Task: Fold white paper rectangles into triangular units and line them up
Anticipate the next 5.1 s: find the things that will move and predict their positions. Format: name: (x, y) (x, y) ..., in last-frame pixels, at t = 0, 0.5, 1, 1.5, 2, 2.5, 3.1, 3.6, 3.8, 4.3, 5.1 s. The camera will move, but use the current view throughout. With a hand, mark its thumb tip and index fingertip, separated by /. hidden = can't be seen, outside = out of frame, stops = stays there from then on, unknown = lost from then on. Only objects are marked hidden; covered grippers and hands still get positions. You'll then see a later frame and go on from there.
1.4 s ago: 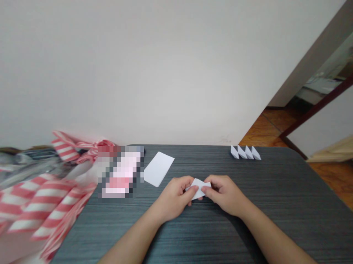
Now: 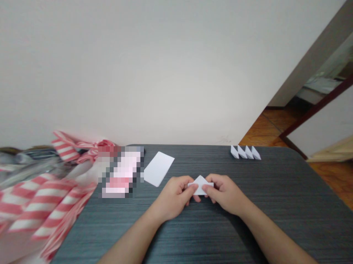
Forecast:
partly folded white paper: (201, 186) (202, 186) (201, 182) (200, 180) (202, 178) (196, 175) (199, 189) (200, 185) (198, 184) (197, 183) (198, 181)
left hand: (199, 185)/(199, 198) (200, 185)/(199, 195) (196, 181)/(195, 195) (195, 178)/(194, 189) (195, 177)/(194, 185) (198, 181)/(201, 185) (197, 187)/(194, 198) (199, 184)/(199, 191) (198, 182)/(198, 190) (198, 182)/(198, 190) (200, 184)/(201, 192)
right hand: (203, 188)/(206, 194) (204, 188)/(207, 196) (206, 180)/(211, 189) (207, 179)/(213, 188) (209, 176)/(214, 187) (206, 183)/(198, 181) (207, 182)/(203, 171) (205, 185)/(201, 179) (205, 188)/(202, 181) (205, 190)/(202, 189) (206, 184)/(204, 176)

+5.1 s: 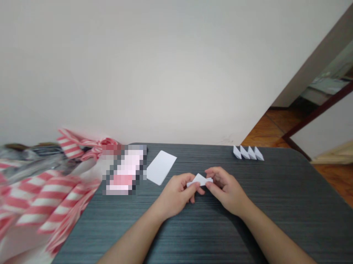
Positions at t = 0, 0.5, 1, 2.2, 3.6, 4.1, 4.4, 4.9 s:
right hand: (208, 184)/(205, 176) (207, 183)/(210, 192) (205, 186)/(208, 193) (207, 185)/(208, 193) (206, 185)/(210, 193) (205, 186)/(208, 194) (208, 183)/(211, 192) (209, 181)/(212, 190)

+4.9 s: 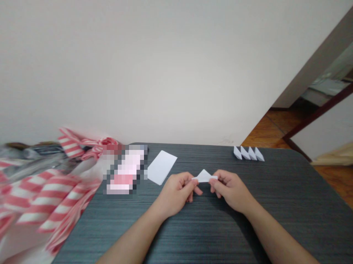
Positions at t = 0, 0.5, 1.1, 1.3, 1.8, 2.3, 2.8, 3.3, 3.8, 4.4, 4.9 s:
partly folded white paper: (204, 177) (200, 181) (200, 180) (200, 180) (199, 181) (199, 182) (199, 180) (196, 178) (196, 178) (198, 182) (198, 182)
left hand: (200, 180)/(199, 191) (202, 183)/(203, 188) (200, 182)/(199, 178) (200, 182)/(198, 179) (201, 182)/(201, 183) (202, 185)/(197, 184) (201, 182)/(201, 184) (199, 179)/(198, 184) (199, 180)/(197, 184) (201, 186)/(200, 191) (202, 187)/(203, 192)
right hand: (210, 181)/(213, 190) (207, 185)/(210, 194) (208, 183)/(211, 192) (207, 182)/(211, 192) (206, 182)/(210, 192) (206, 183)/(209, 192) (207, 184)/(207, 190) (208, 184)/(207, 181) (209, 186)/(202, 181) (208, 182)/(206, 187) (208, 180)/(206, 186)

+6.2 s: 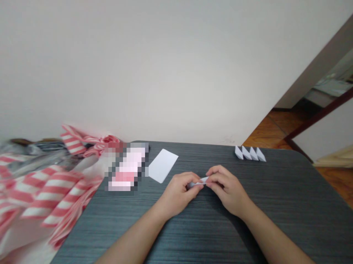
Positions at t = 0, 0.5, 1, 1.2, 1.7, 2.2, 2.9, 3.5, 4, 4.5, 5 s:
partly folded white paper: (199, 182) (199, 180) (200, 180) (200, 181) (200, 183) (200, 184) (198, 188) (197, 192) (198, 190) (198, 194) (197, 195)
left hand: (202, 185)/(203, 191) (202, 184)/(200, 190) (202, 183)/(201, 189) (202, 184)/(202, 187) (202, 186)/(204, 186) (205, 188)/(205, 190) (203, 185)/(202, 197) (203, 184)/(201, 196) (202, 187)/(202, 195) (203, 187)/(203, 198) (203, 188)/(203, 199)
right hand: (209, 182)/(206, 186) (211, 179)/(209, 184) (208, 182)/(207, 179) (208, 182)/(207, 185) (208, 182)/(208, 188) (207, 183)/(206, 188) (207, 185)/(203, 189) (210, 186)/(204, 194) (208, 184)/(206, 192) (207, 187)/(208, 195) (206, 187)/(207, 195)

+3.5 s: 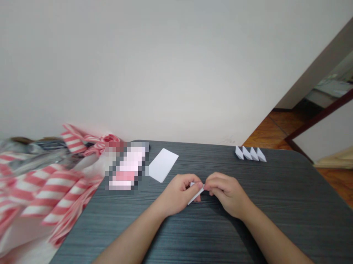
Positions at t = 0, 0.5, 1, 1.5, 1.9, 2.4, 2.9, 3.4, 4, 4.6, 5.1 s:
partly folded white paper: (197, 192) (198, 190) (198, 194) (197, 195) (197, 195) (198, 192) (206, 199) (206, 181) (203, 180) stops
left hand: (204, 184)/(201, 196) (202, 187)/(203, 195) (203, 187)/(203, 198) (203, 188)/(203, 199) (203, 188)/(202, 198) (199, 176)/(205, 188) (202, 193)/(208, 191) (203, 187)/(202, 193) (203, 184)/(200, 183) (201, 180)/(201, 180) (202, 181)/(203, 183)
right hand: (210, 186)/(204, 194) (209, 184)/(206, 192) (207, 187)/(208, 195) (206, 187)/(207, 195) (207, 187)/(208, 196) (210, 183)/(210, 190) (208, 184)/(209, 192) (217, 175)/(212, 181) (210, 180)/(208, 184) (211, 181)/(209, 177) (211, 182)/(210, 180)

